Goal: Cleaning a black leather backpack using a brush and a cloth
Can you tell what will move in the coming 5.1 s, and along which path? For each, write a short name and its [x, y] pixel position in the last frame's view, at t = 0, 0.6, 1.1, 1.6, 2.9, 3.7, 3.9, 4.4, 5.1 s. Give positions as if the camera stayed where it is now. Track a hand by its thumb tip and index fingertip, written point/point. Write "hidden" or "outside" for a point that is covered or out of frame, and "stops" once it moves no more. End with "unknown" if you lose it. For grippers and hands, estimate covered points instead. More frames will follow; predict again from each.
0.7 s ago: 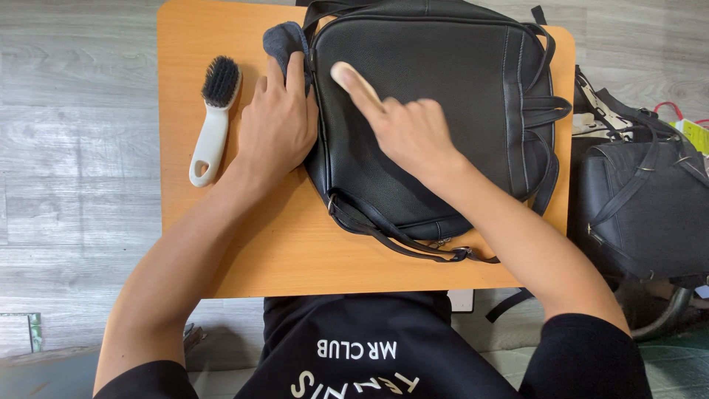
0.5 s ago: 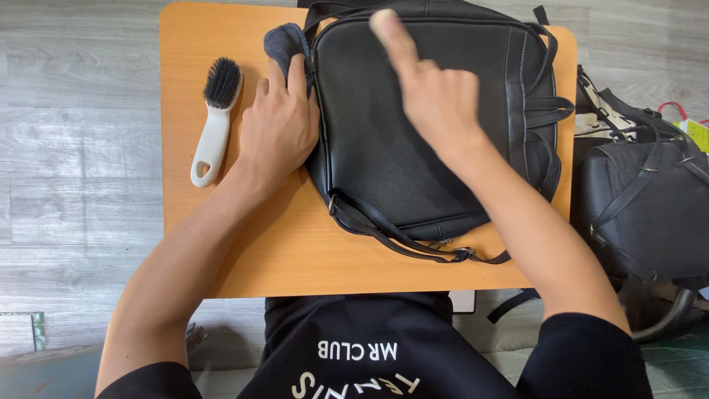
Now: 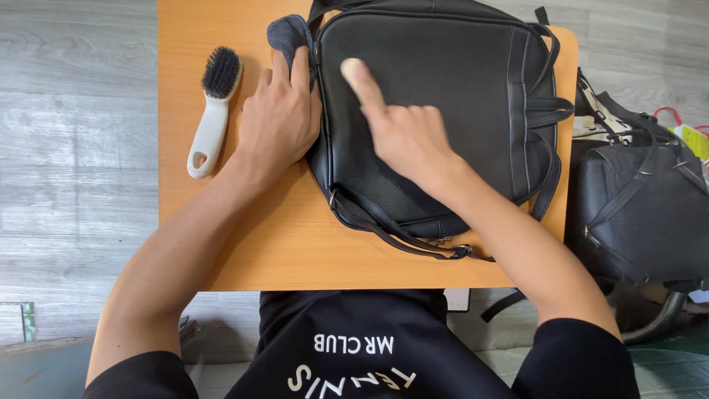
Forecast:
small wooden brush: [364, 90] [390, 207] [459, 183] [512, 188] [504, 99] [361, 44] [349, 99] [471, 111] [433, 103]
left hand: [312, 89]/[302, 50] [315, 88]/[303, 50] [312, 90]/[304, 51] [316, 86]/[304, 50] [317, 86]/[306, 54] [313, 94]/[305, 53] [316, 91]/[303, 50] [311, 96]/[302, 52] [317, 89]/[305, 70]
right hand: [386, 119]/[358, 63] [404, 222]/[368, 192] [477, 205]/[448, 176] [505, 202]/[502, 161] [494, 122]/[513, 75] [372, 73]/[355, 22] [355, 124]/[341, 75] [474, 129]/[461, 82] [428, 125]/[422, 85]

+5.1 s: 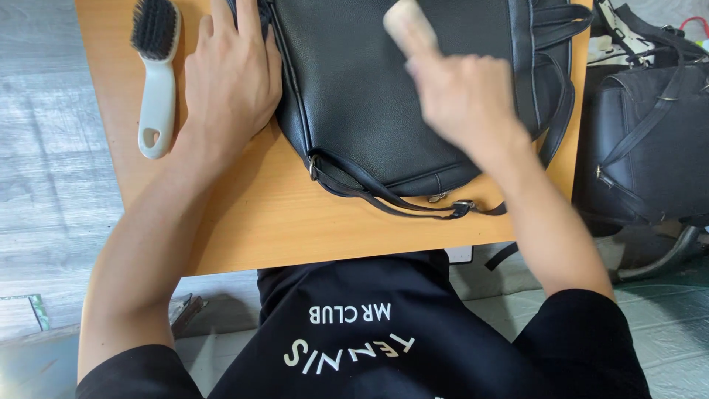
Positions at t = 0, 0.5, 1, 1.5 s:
small wooden brush: [417, 38] [389, 28] outside outside
left hand: [271, 34]/[252, 11] [274, 34]/[254, 20] [273, 31]/outside [269, 35]/outside
right hand: [413, 66]/[401, 15] [386, 50]/[368, 0] [392, 20]/outside [464, 12]/outside

